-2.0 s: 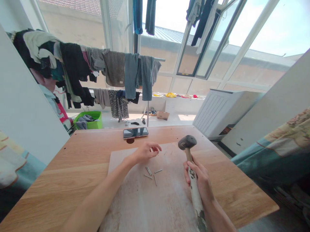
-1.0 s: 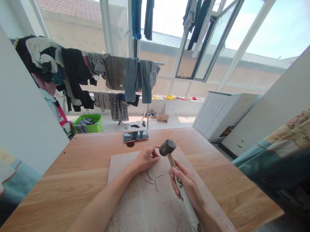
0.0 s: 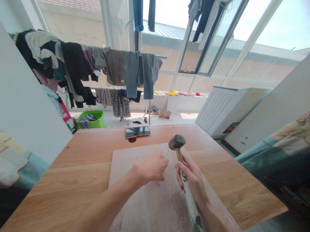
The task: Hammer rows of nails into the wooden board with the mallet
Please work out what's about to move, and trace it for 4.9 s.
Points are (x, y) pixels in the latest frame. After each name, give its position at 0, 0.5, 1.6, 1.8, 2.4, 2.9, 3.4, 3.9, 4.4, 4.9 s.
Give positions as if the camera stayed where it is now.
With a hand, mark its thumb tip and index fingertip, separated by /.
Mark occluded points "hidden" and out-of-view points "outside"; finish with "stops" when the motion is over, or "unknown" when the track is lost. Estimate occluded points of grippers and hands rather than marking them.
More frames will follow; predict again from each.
rubber mallet with white handle: (183, 171) (183, 169) (181, 171) (181, 171) (176, 174) (173, 175) (171, 177) (176, 173) stops
steel nail: (158, 160) (156, 149) (155, 153) (155, 153) (155, 152) (155, 152) (154, 153) stops
steel nail: (152, 170) (152, 170) (152, 170) (152, 170) (152, 170) (152, 170) (152, 170) (151, 169) (149, 156) (146, 155)
left hand: (161, 175)/(162, 173) (155, 153)/(158, 152) (151, 155)/(153, 161) (152, 155)/(158, 154) (154, 155)/(157, 152) (153, 155)/(158, 150) (153, 155)/(158, 148) (147, 173)/(150, 169) (144, 162)/(149, 159) (143, 156)/(147, 159)
right hand: (177, 160)/(176, 163) (178, 160)/(175, 163) (175, 162)/(173, 162) (175, 162)/(172, 160) (170, 167)/(165, 156) (169, 169)/(163, 157) (166, 169)/(161, 159) (171, 165)/(167, 156) stops

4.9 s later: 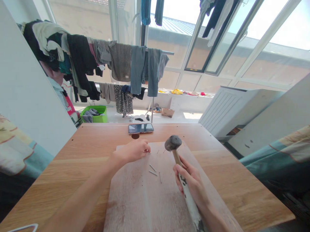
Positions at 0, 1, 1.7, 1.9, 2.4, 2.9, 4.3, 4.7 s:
rubber mallet with white handle: (181, 172) (172, 169) (167, 173) (167, 174) (173, 169) (173, 170) (164, 172) (162, 174)
steel nail: (153, 168) (153, 168) (153, 168) (153, 168) (153, 168) (153, 167) (144, 151) (144, 151)
left hand: (146, 152)/(150, 156) (151, 153)/(155, 145) (150, 153)/(155, 142) (150, 153)/(155, 143) (147, 157)/(147, 155) (146, 167)/(148, 170) (145, 153)/(148, 152) (144, 154)/(149, 147)
right hand: (175, 163)/(170, 155) (166, 160)/(162, 150) (162, 166)/(157, 156) (162, 166)/(157, 156) (168, 161)/(164, 153) (168, 161)/(164, 154) (159, 167)/(154, 156) (157, 168)/(152, 158)

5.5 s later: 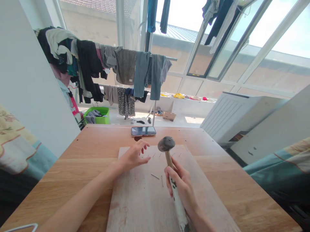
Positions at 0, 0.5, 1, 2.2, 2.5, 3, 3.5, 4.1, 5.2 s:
rubber mallet with white handle: (172, 173) (177, 172) (176, 173) (172, 173) (167, 170) (157, 175) (165, 173) (175, 169) (171, 171)
steel nail: (155, 177) hidden hidden (143, 154) (143, 153) (142, 155) stops
left hand: (149, 157)/(150, 149) (160, 180)/(163, 179) (150, 170)/(154, 174) (144, 155)/(144, 155) (141, 156)/(143, 156) (140, 157)/(145, 151) (143, 155)/(145, 149) (162, 184)/(162, 186) (130, 157)/(134, 162)
right hand: (167, 165)/(163, 157) (173, 162)/(170, 160) (172, 163)/(169, 159) (167, 163)/(163, 157) (161, 162)/(156, 153) (152, 168)/(147, 159) (159, 162)/(156, 159) (170, 157)/(170, 165) (165, 160)/(164, 160)

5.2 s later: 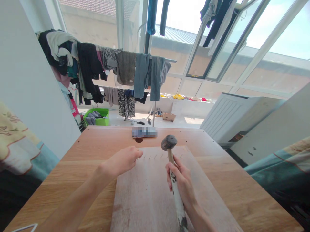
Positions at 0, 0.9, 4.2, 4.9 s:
rubber mallet with white handle: (173, 172) (159, 176) (177, 188) (177, 188)
steel nail: hidden (138, 156) (132, 155) (133, 153)
left hand: (132, 158)/(136, 163) (139, 160)/(140, 156) unknown
right hand: (168, 161)/(166, 161) (155, 168)/(150, 171) (214, 189)/(205, 181) (173, 148)/(168, 149)

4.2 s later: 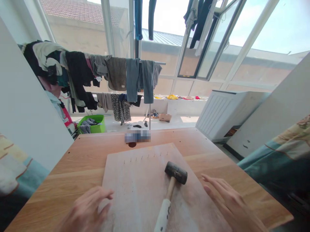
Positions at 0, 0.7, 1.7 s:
right hand: (206, 188)/(198, 180) (166, 150)/(160, 151) (149, 155)/(149, 159)

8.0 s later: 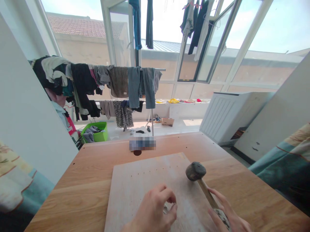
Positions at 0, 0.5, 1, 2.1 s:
rubber mallet with white handle: hidden (211, 198) (211, 199) (208, 178)
left hand: (171, 208)/(175, 206) (175, 166)/(178, 167) (178, 163)/(182, 164) (177, 165)/(180, 158)

